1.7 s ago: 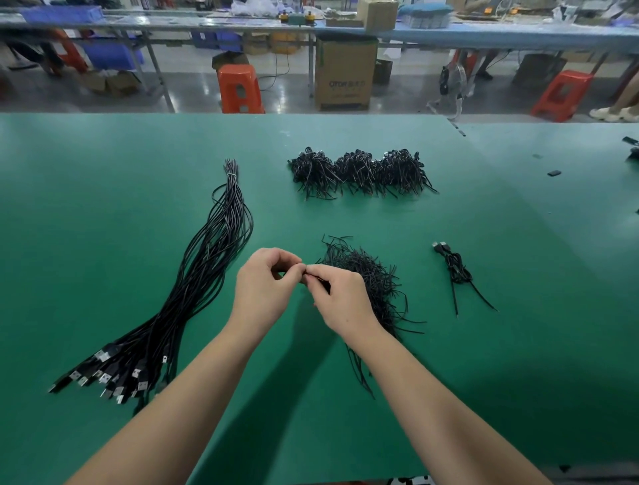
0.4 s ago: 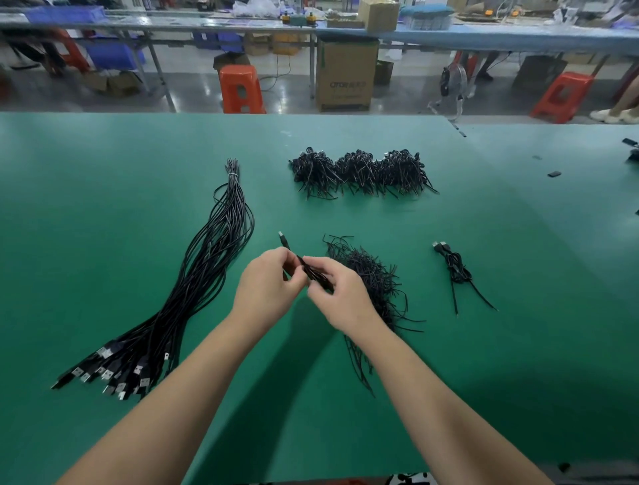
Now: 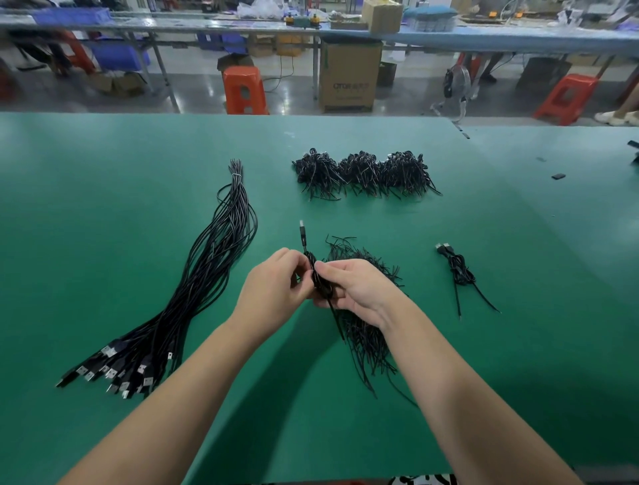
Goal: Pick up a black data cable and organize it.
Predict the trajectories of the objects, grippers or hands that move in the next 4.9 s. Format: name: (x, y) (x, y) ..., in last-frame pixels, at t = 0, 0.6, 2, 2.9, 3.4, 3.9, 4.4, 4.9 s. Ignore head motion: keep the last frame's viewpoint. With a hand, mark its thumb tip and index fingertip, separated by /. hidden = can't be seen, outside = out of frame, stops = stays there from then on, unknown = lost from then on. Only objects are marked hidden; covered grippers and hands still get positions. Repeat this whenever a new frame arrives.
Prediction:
black USB data cable: (318, 279) (322, 279) (310, 272) (317, 272) (311, 267) (315, 277) stops
left hand: (310, 274)/(306, 272) (310, 273)/(308, 271) (296, 264)/(296, 272) (303, 267)/(303, 271) (298, 268)/(298, 273) (301, 275)/(303, 277) (300, 271)/(301, 276) (300, 269)/(303, 270)
right hand: (311, 266)/(305, 279) (313, 270)/(309, 278) (313, 279)/(302, 260) (314, 259)/(314, 259) (310, 266)/(305, 265) (318, 270)/(307, 269) (313, 264)/(308, 283) (313, 271)/(300, 279)

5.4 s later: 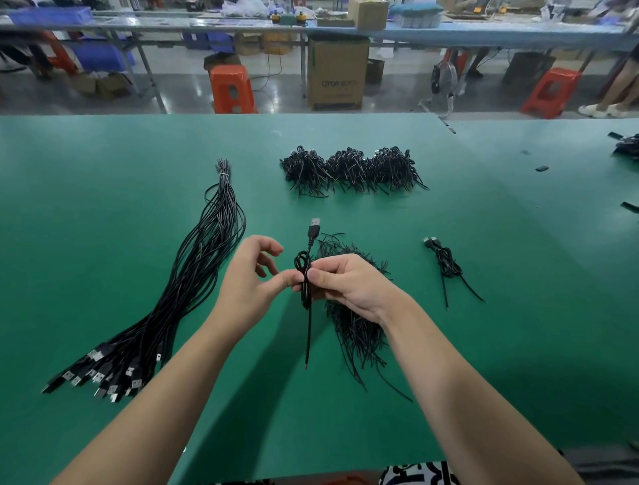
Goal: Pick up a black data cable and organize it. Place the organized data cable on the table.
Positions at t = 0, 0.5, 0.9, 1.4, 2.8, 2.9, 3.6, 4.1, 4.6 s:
black USB data cable: (305, 277) (399, 261) (424, 270) (436, 261) stops
black USB data cable: hidden hidden hidden hidden hidden hidden (199, 304) (249, 293) (250, 260)
left hand: (301, 274)/(280, 253) (262, 292)/(251, 276) (260, 300)/(250, 285) (259, 300)/(249, 286) (214, 290)/(203, 288) (190, 291)/(180, 291) (204, 283)/(202, 291) (239, 283)/(239, 283) (237, 267)/(241, 259)
right hand: (306, 274)/(295, 278) (387, 250)/(397, 255) (414, 267)/(437, 269) (434, 262)/(445, 263) (277, 311)/(278, 298) (277, 311)/(278, 298) (278, 312)/(278, 297) (266, 305)/(263, 307) (284, 255)/(271, 253)

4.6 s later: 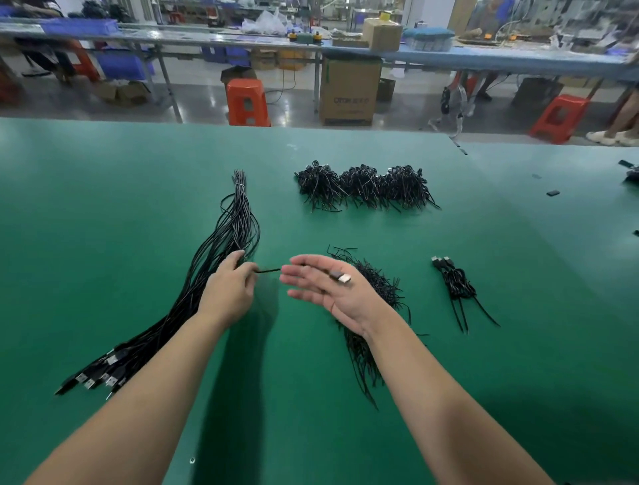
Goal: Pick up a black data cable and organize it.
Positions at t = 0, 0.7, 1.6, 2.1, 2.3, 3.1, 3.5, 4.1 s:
black USB data cable: (268, 271) (301, 282) (334, 338) (332, 339) (315, 324) (314, 301) (292, 286) (303, 312)
left hand: (253, 277)/(256, 269) (265, 304)/(255, 322) (301, 245)/(325, 260) (285, 241)/(313, 249) (258, 215)/(294, 211) (301, 278)/(311, 293) (272, 240)/(298, 243) (301, 318)/(301, 336)
right hand: (304, 269)/(291, 265) (388, 208)/(371, 216) (300, 269)/(294, 281) (301, 275)/(301, 300) (302, 288)/(310, 310) (315, 279)/(316, 299) (303, 296)/(308, 318) (315, 294)/(315, 309)

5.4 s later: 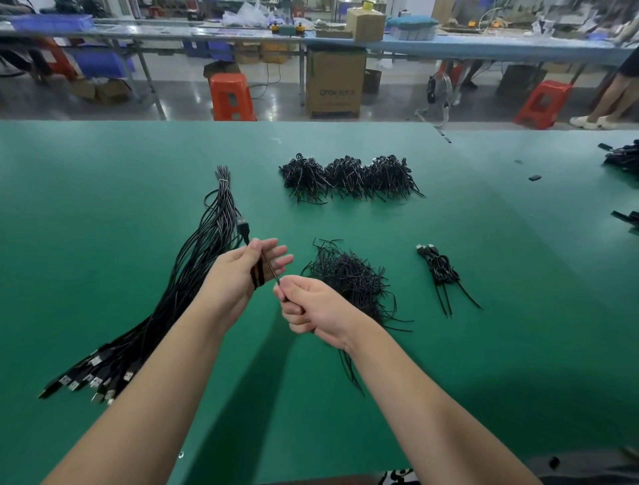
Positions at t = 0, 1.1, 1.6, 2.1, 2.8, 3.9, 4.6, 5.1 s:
black USB data cable: (260, 270) (280, 290) (281, 294) (282, 294) (277, 283) (287, 295) (308, 293) (303, 295)
left hand: (255, 241)/(276, 245) (290, 265)/(299, 283) (298, 270)/(303, 295) (289, 271)/(296, 296) (293, 279)/(281, 285) (298, 292)/(289, 296) (296, 278)/(295, 280) (276, 278)/(275, 287)
right hand: (280, 279)/(283, 298) (268, 306)/(275, 294) (267, 309)/(283, 303) (269, 305)/(285, 301) (284, 296)/(284, 291) (294, 300)/(285, 301) (309, 297)/(307, 316) (303, 298)/(305, 316)

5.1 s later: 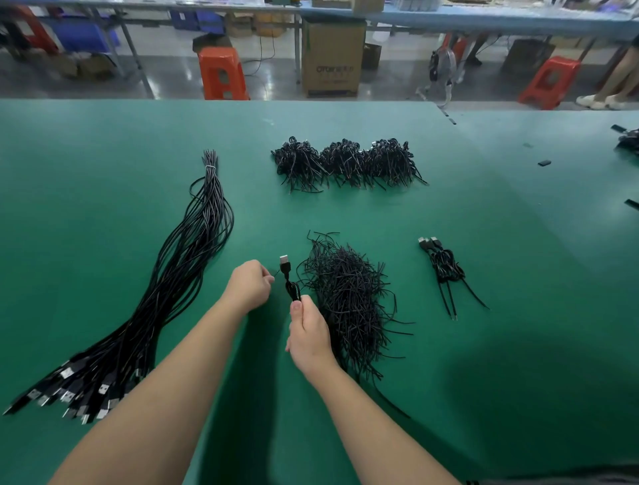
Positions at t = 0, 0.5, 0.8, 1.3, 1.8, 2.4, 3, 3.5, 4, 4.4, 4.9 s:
black USB data cable: (296, 297) (287, 301) (287, 301) (288, 303) (281, 313) (273, 321) (277, 323) (280, 324) (277, 317) (282, 322) (284, 320)
black twist tie: (273, 277) (268, 298) (272, 304) (278, 313) (286, 298) (272, 313) (271, 315) hidden hidden hidden hidden
left hand: (267, 276)/(265, 286) (276, 298)/(285, 299) (279, 304)/(282, 305) (272, 316)/(274, 315) (271, 302)/(277, 307) (266, 311)/(271, 314) (272, 306)/(272, 309) (261, 310)/(267, 306) (266, 307)/(269, 303) (268, 316)/(270, 314) (270, 328)/(275, 318)
right hand: (296, 300)/(297, 320) (288, 304)/(288, 324) (289, 302)/(286, 300) (290, 303)/(289, 321) (285, 307)/(281, 325) (270, 324)/(279, 332) (270, 322)/(274, 330) (272, 324)/(277, 331) (286, 317)/(270, 321) (285, 309)/(277, 331) (288, 309)/(281, 329)

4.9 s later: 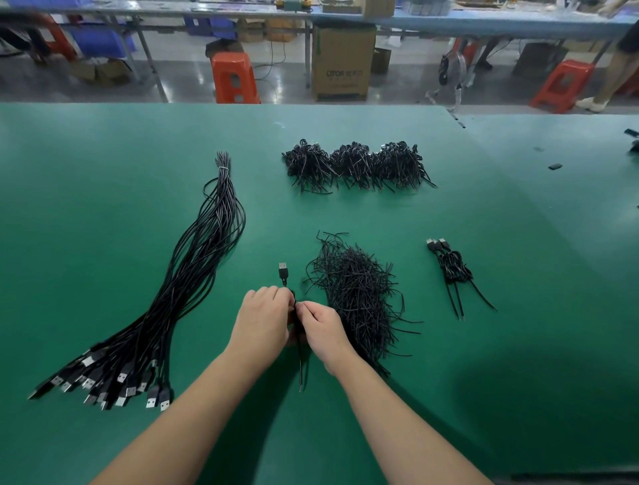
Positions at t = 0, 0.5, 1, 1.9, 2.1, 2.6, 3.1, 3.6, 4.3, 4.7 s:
black USB data cable: (295, 316) (298, 314) (289, 315) (284, 293) (275, 287) (288, 291) (275, 280) (290, 290) (291, 300) (283, 294)
left hand: (280, 324)/(285, 314) (288, 321)/(286, 314) (274, 308)/(278, 311) (262, 288)/(268, 291) (265, 286)/(267, 293) (262, 291)/(269, 289) (265, 282)/(263, 288) (266, 283)/(272, 291) (262, 295)/(278, 293) (268, 286)/(274, 288)
right hand: (298, 306)/(291, 324) (299, 304)/(287, 314) (297, 305)/(289, 322) (288, 282)/(277, 281) (280, 291)/(273, 279) (285, 274)/(289, 274) (279, 275)/(277, 279) (290, 278)/(275, 276) (286, 273)/(285, 308) (283, 286)/(268, 294)

